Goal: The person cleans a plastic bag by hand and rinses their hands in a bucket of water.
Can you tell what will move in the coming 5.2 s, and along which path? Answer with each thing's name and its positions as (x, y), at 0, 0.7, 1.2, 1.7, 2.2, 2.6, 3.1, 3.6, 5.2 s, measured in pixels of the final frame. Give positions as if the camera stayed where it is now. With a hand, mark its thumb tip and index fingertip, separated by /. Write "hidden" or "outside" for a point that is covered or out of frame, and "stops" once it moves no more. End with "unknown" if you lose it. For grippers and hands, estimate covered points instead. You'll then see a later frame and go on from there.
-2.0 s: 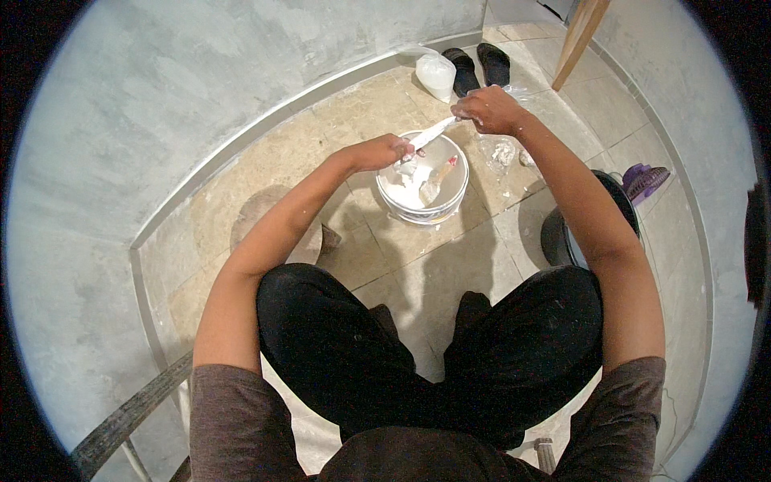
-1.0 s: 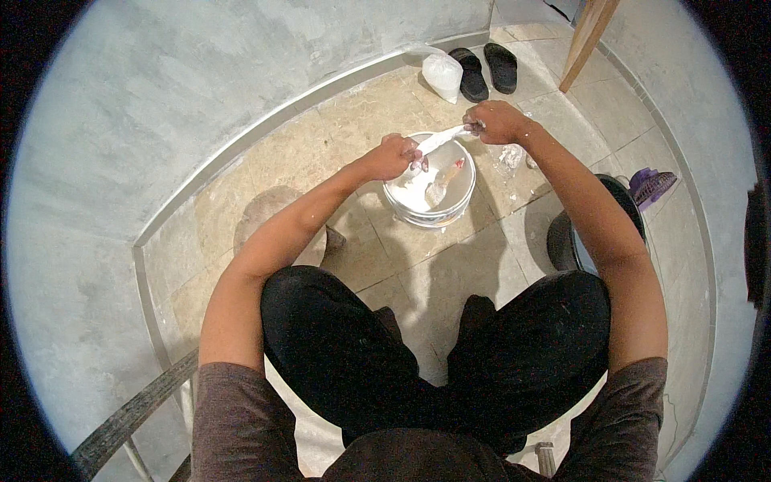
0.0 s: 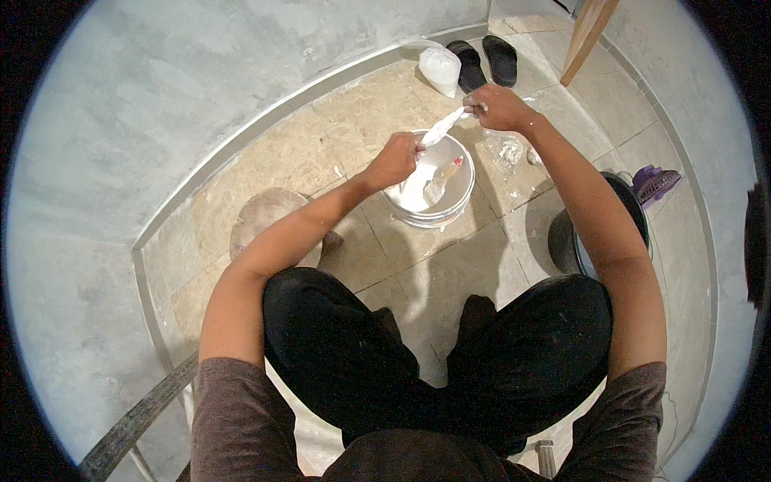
clear plastic bag coated with white paste: (443, 125) (448, 122) (453, 122) (454, 122) (440, 133) (435, 142) (434, 149) (433, 150) (445, 148)
left hand: (417, 152)/(421, 148) (421, 146)/(427, 142) (423, 146)/(432, 141) (422, 146)/(431, 140) (423, 147)/(427, 150) (436, 138)/(436, 153) (432, 154)/(427, 157) (424, 162)/(419, 165) (413, 167)/(421, 153)
right hand: (479, 112)/(469, 105) (482, 106)/(473, 99) (487, 107)/(478, 100) (488, 108)/(482, 105) (453, 133)/(461, 133) (449, 142)/(450, 140) (442, 154)/(442, 147) (431, 151)/(446, 156) (460, 138)/(482, 148)

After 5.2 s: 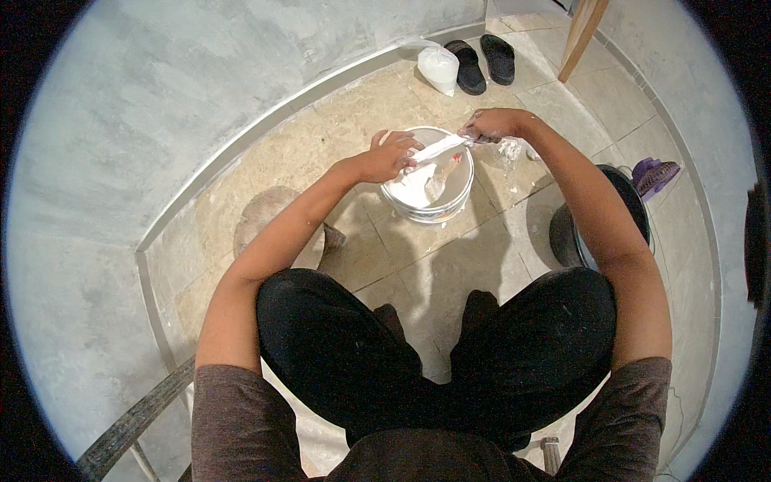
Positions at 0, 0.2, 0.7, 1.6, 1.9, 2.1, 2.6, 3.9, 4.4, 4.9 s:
clear plastic bag coated with white paste: (443, 145) (444, 145) (449, 143) (456, 140) (457, 140) (466, 139) (463, 134) (440, 143) stops
left hand: (412, 164)/(420, 150) (412, 164)/(422, 150) (413, 164)/(422, 151) (412, 165)/(419, 152) (410, 165)/(419, 152) (408, 166)/(418, 152) (412, 171)/(417, 169) (431, 150)/(436, 147) (422, 154)/(428, 156) (423, 155)/(427, 158)
right hand: (457, 135)/(480, 144) (464, 135)/(483, 144) (468, 133)/(488, 142) (481, 130)/(498, 138) (480, 128)/(500, 138) (493, 127)/(513, 136) (487, 121)/(508, 131) (451, 145)/(459, 149) (442, 141)/(461, 152) (451, 137)/(468, 151)

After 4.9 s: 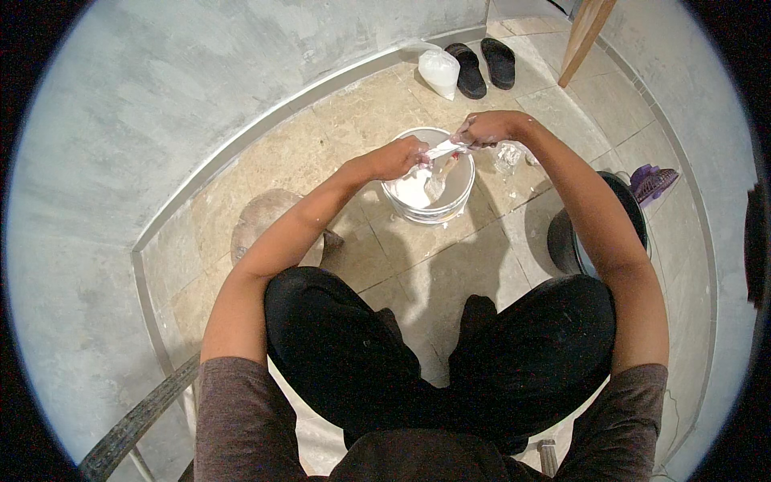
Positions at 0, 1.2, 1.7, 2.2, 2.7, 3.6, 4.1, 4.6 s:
clear plastic bag coated with white paste: (447, 147) (457, 141) (461, 139) (458, 136) (487, 122) (474, 152) (468, 147) (450, 146)
left hand: (424, 159)/(428, 162) (424, 161)/(427, 156) (418, 162)/(426, 152) (411, 167)/(423, 150) (407, 169)/(417, 151) (410, 142)/(407, 138) (440, 128)/(434, 135) (453, 142)/(452, 140)
right hand: (453, 142)/(470, 155) (471, 129)/(495, 139) (476, 127)/(501, 136) (483, 127)/(501, 134) (523, 121)/(523, 127) (497, 158)/(495, 170) (479, 173)/(473, 172) (468, 143)/(464, 146)

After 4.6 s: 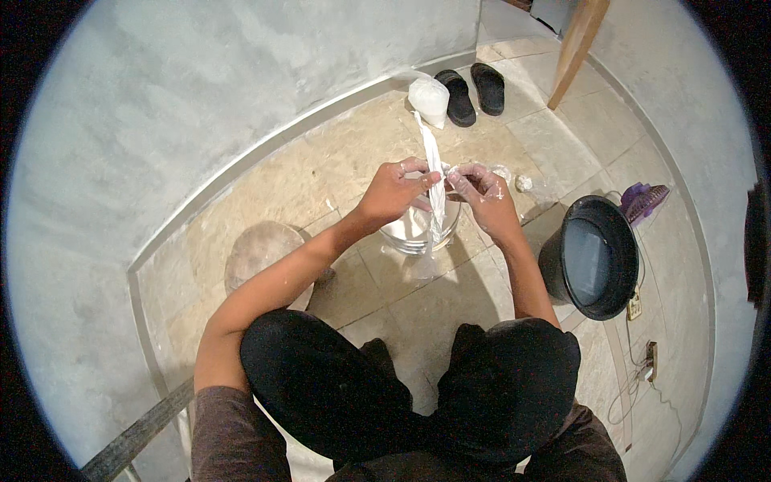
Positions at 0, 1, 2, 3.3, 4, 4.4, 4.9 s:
left hand: (439, 178)/(438, 175) (425, 169)/(431, 167) (424, 169)/(426, 160) (427, 168)/(437, 172) (428, 181)/(437, 172) (437, 185)/(438, 179) (427, 182)/(433, 169)
right hand: (454, 177)/(451, 180) (470, 173)/(470, 174) (444, 178)/(444, 176) (460, 180)/(460, 175) (452, 187)/(452, 185) stops

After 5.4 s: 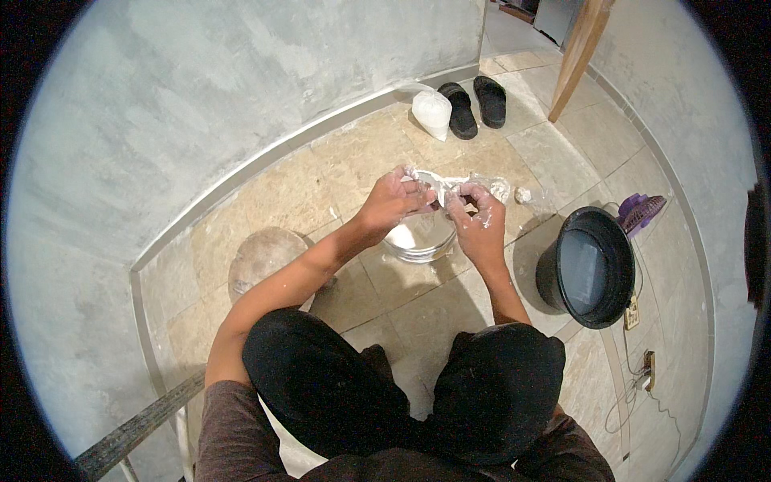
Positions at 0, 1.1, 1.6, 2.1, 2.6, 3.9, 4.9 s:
clear plastic bag coated with white paste: (441, 187) (441, 197) (439, 203) (441, 198) (442, 195) (443, 197) (448, 202)
left hand: (433, 192)/(427, 177) (432, 190)/(435, 184) (425, 199)/(423, 186) (436, 194)/(433, 188) (433, 198)/(428, 183) (437, 207)/(438, 200) (440, 205)/(445, 200)

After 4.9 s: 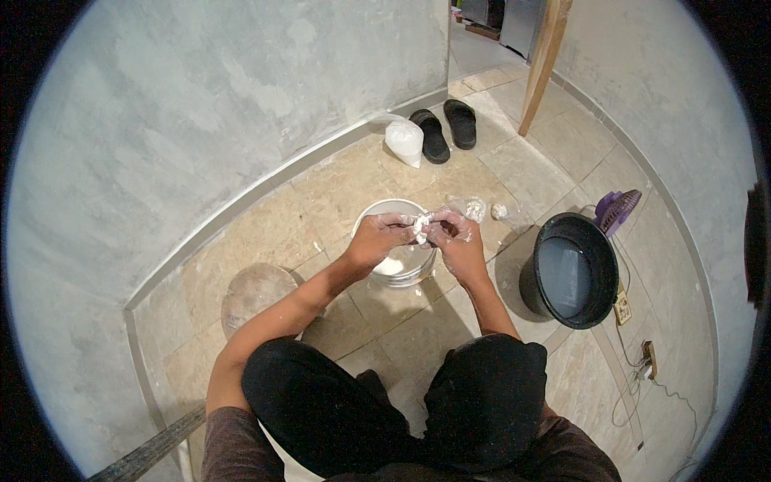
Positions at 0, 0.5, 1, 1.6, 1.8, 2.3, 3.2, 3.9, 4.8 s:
clear plastic bag coated with white paste: (420, 227) (415, 225) (425, 245) (425, 233) (422, 228) (421, 229) (425, 206) (419, 215) (417, 220)
left hand: (413, 230)/(418, 225) (411, 223)/(409, 218) (418, 229)/(407, 212) (415, 224)/(419, 219) (409, 219)/(409, 210) (414, 229)/(412, 218) (377, 197)/(376, 184) (408, 210)/(400, 198) (382, 200)/(400, 208)
right hand: (424, 229)/(426, 222) (432, 228)/(431, 219) (429, 227)/(428, 227) (430, 235)/(434, 227) (428, 241)/(433, 232) (431, 228)/(430, 229) (464, 224)/(465, 209) (429, 222)/(430, 221) (440, 221)/(444, 209)

